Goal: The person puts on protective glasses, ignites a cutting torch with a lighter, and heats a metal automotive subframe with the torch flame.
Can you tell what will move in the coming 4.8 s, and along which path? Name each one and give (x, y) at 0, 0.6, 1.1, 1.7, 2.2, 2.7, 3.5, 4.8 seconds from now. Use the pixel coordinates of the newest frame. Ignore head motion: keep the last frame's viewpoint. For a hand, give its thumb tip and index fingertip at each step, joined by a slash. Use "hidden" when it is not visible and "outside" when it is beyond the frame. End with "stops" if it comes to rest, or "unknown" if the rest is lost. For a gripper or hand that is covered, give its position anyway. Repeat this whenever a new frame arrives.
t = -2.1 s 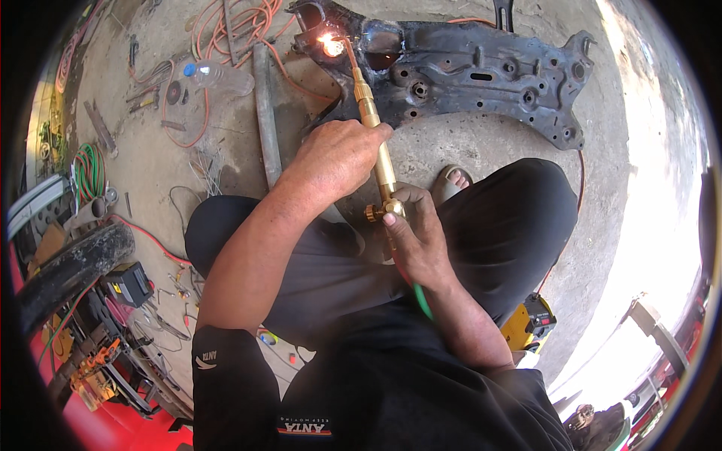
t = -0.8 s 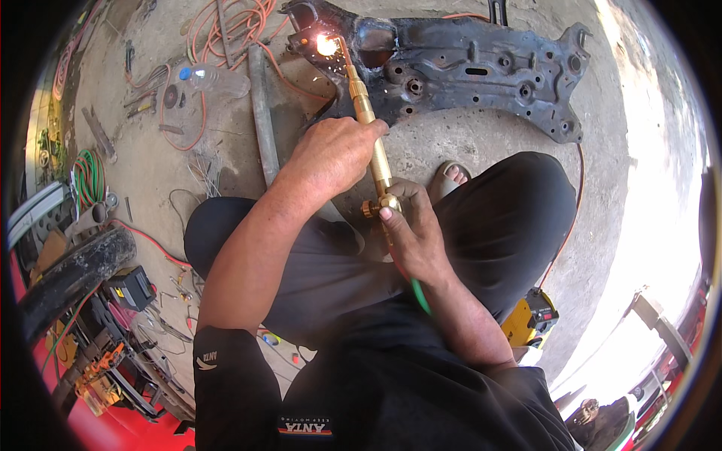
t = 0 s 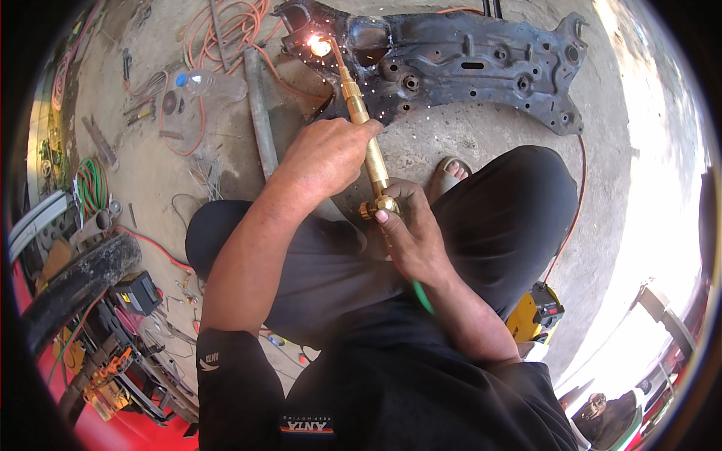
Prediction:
brass cutting torch: (367, 138) (366, 135) (364, 122) (356, 121) stops
left hand: (348, 146)/(369, 128) (353, 146)/(373, 130) (363, 133)/(372, 124) stops
right hand: (377, 209)/(385, 200) (379, 213)/(389, 200) (381, 206)/(394, 186) (374, 204)/(393, 184) stops

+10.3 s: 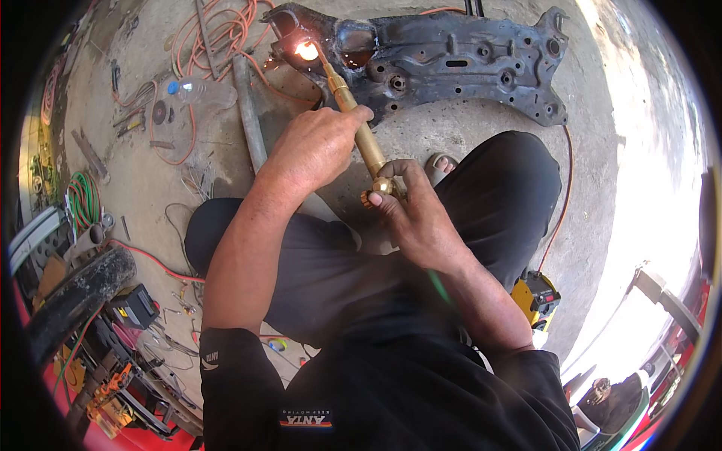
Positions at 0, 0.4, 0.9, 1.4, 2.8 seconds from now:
brass cutting torch: (355, 120) (355, 118) (354, 118) (354, 119) (367, 218)
left hand: (336, 136)/(361, 115) (336, 135)/(361, 114) (338, 135)/(361, 114) (337, 139)/(362, 112) (310, 141)/(332, 101)

